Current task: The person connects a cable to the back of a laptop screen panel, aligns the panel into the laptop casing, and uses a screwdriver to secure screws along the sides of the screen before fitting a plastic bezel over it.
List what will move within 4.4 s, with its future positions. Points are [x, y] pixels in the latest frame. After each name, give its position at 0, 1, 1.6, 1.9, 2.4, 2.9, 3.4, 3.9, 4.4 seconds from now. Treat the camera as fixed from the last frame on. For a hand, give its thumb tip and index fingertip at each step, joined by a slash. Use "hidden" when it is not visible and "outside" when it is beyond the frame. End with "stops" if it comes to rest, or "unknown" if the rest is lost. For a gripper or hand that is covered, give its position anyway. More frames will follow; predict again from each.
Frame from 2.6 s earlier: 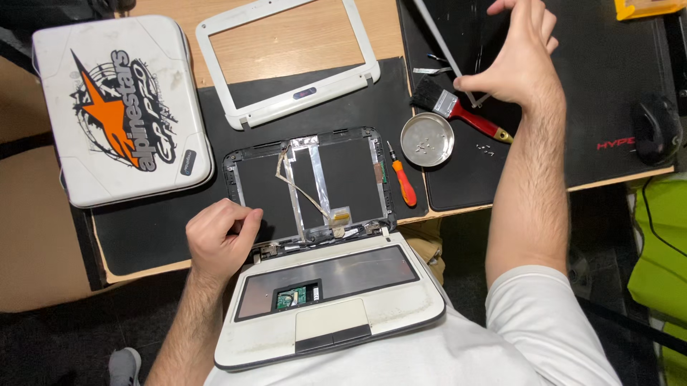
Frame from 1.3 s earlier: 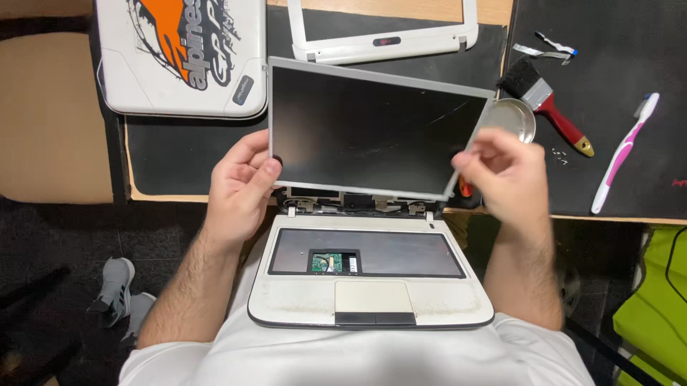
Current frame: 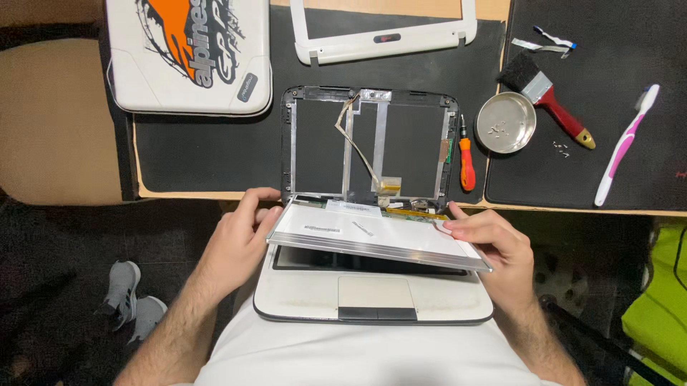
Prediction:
laptop screen panel: [378, 234] [361, 219] [363, 216] [364, 216] [358, 215] [364, 222] [358, 206] [353, 207] [350, 189]
white open laptop: [369, 214] [363, 184] stops
silver display cable: [357, 150] [357, 150] [357, 150] [357, 150] [357, 150] [356, 110] [343, 105] [338, 98] [349, 104]
left hand: [275, 209]/[278, 196] [264, 179]/[271, 159] [332, 286]/[342, 196] [335, 291]/[341, 187] [336, 289]/[343, 185] [340, 301]/[345, 199] [329, 274]/[334, 183] [318, 276]/[326, 186] [317, 253]/[326, 167]
right hand: [452, 241]/[452, 235] [440, 225]/[448, 215] [444, 215]/[437, 207] [445, 214]/[435, 211] [451, 207]/[436, 208] [392, 155]/[398, 150] [381, 149]/[387, 144] [381, 141]/[383, 139] [387, 149]/[391, 147]

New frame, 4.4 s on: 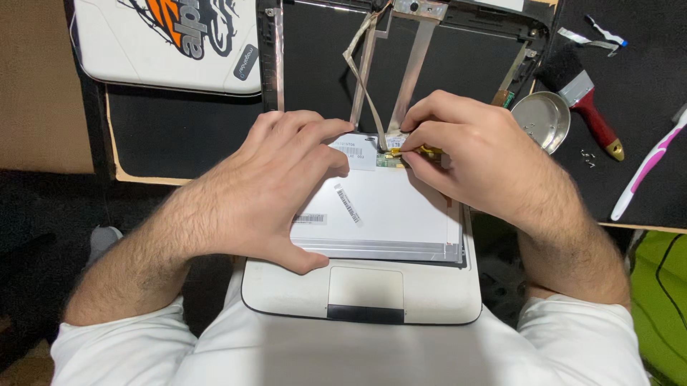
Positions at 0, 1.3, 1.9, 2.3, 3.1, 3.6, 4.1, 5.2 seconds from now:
silver display cable: [365, 91] [358, 89] [363, 93] [363, 89] [360, 88] [358, 86] [352, 81] [358, 87]
left hand: [320, 265]/[337, 171] [315, 271]/[330, 174] [318, 268]/[331, 177] [320, 264]/[330, 175] [319, 267]/[331, 175] [317, 265]/[332, 174] [305, 272]/[324, 176] [307, 271]/[324, 177]
right hand: [408, 152]/[412, 150] [405, 150]/[406, 150] [402, 152]/[404, 153] [400, 146]/[400, 150] [396, 147]/[393, 148] [402, 141]/[409, 148] [394, 141]/[403, 152] [392, 162]/[398, 158]

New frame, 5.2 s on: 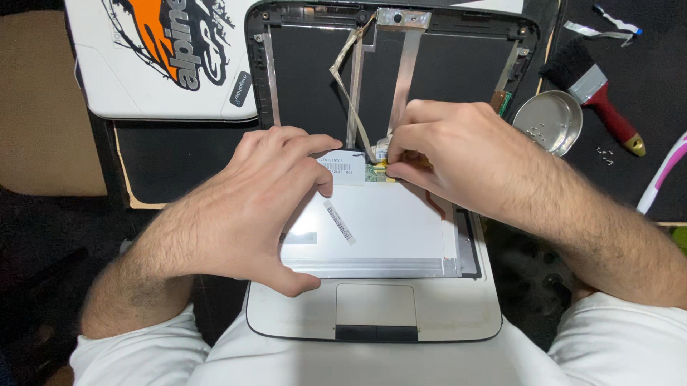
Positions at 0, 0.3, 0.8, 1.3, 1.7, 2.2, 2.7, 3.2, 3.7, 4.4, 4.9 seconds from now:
laptop screen panel: [354, 212] [353, 219] [351, 237] [346, 215] stops
silver display cable: [348, 102] [340, 96] [333, 90] [341, 96] [342, 99] stops
left hand: [310, 288]/[320, 194] [309, 295]/[320, 203] [299, 312]/[318, 218] [306, 289]/[314, 197] [304, 288]/[314, 198] [306, 287]/[318, 195] [306, 288]/[323, 197] [306, 288]/[325, 197] [307, 286]/[325, 199] [310, 284]/[326, 196] [310, 287]/[323, 202]
right hand: [391, 171]/[398, 167] [392, 161]/[400, 162] [380, 142]/[390, 143] [378, 157]/[380, 142] [381, 163]/[383, 148] [381, 164]/[381, 150] [380, 164]/[379, 152] [386, 162]/[377, 148] [389, 163]/[371, 144] [386, 162]/[371, 146] [388, 165]/[365, 148]

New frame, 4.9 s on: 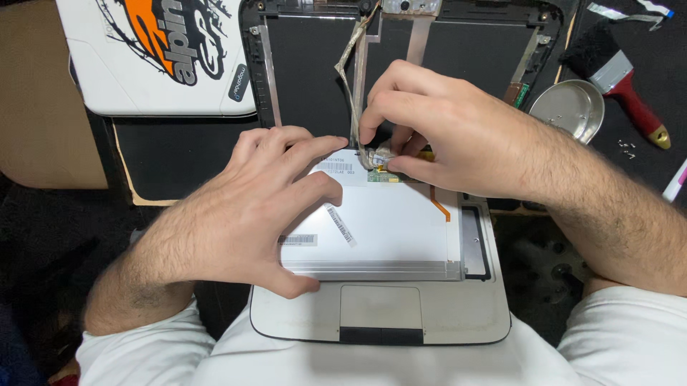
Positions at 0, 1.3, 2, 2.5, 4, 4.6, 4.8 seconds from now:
laptop screen panel: [353, 214] [354, 215] [353, 214] [358, 231] [381, 119] [390, 97] [391, 95]
left hand: [313, 288]/[326, 203] [314, 288]/[328, 201] [313, 288]/[330, 201] [295, 306]/[329, 205] [255, 125]/[258, 92] [265, 97]/[251, 50] [276, 115]/[251, 51]
right hand: [394, 163]/[369, 146] [396, 160]/[383, 142] [418, 160]/[394, 166] [458, 223]/[426, 201] [468, 140]/[525, 78] [463, 142]/[519, 79] [448, 168]/[499, 98]

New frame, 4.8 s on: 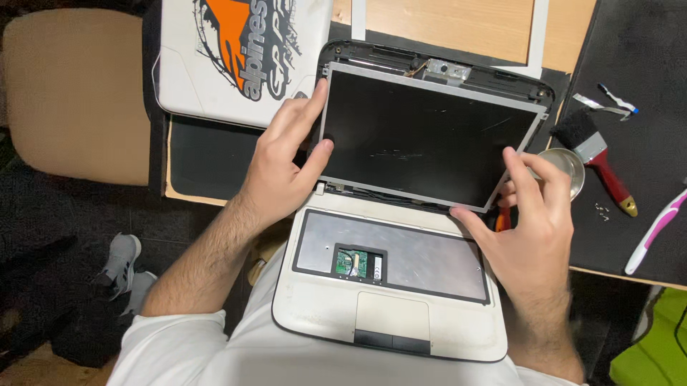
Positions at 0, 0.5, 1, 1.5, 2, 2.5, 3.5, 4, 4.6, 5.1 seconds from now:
laptop screen panel: [423, 135] [422, 129] [419, 129] [416, 129] [418, 130] [417, 128] [412, 130] [413, 130] [417, 130] [404, 180]
white open laptop: [399, 210] [397, 208] [395, 207] [397, 207] [398, 205] [396, 204] [395, 205] [397, 205] [399, 206] [390, 252]
left hand: [325, 136]/[322, 84] [326, 141]/[306, 85] [318, 130]/[327, 112] [320, 131]/[325, 120] [315, 174]/[325, 129] [316, 167]/[320, 119] [311, 167]/[308, 118] [317, 169]/[312, 114] [319, 170]/[300, 103] [311, 214]/[303, 149]
right hand: [458, 204]/[506, 151] [472, 194]/[504, 162] [462, 206]/[547, 93] [465, 211]/[530, 92] [483, 203]/[549, 111] [487, 205]/[540, 135] [486, 206]/[530, 139] [489, 206]/[529, 139] [488, 201]/[534, 129] [476, 248]/[509, 176]

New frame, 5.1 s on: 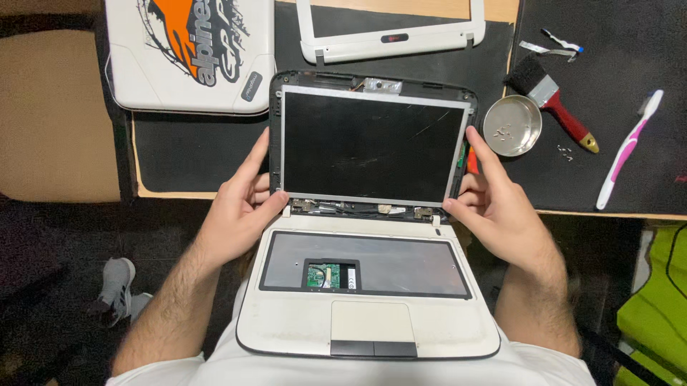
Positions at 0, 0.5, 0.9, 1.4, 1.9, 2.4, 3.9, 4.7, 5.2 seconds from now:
orange and red screwdriver: [472, 160] [472, 160] [472, 160] [478, 163] [553, 189] [636, 184] [637, 165] [538, 142] [399, 118]
left hand: [284, 194]/[267, 131] [287, 205]/[271, 190] [292, 197]/[268, 190] [356, 199]/[364, 154] [394, 204]/[425, 132] [394, 202]/[426, 130] [395, 201]/[425, 129] [396, 173]/[414, 128] [365, 150]/[362, 147]
right hand: [448, 204]/[469, 130] [444, 212]/[445, 151] [442, 204]/[440, 144] [458, 178]/[476, 168] [548, 185]/[540, 185] [662, 183]/[629, 175] [630, 154]/[629, 163] [530, 134]/[535, 139] [388, 121]/[395, 114]

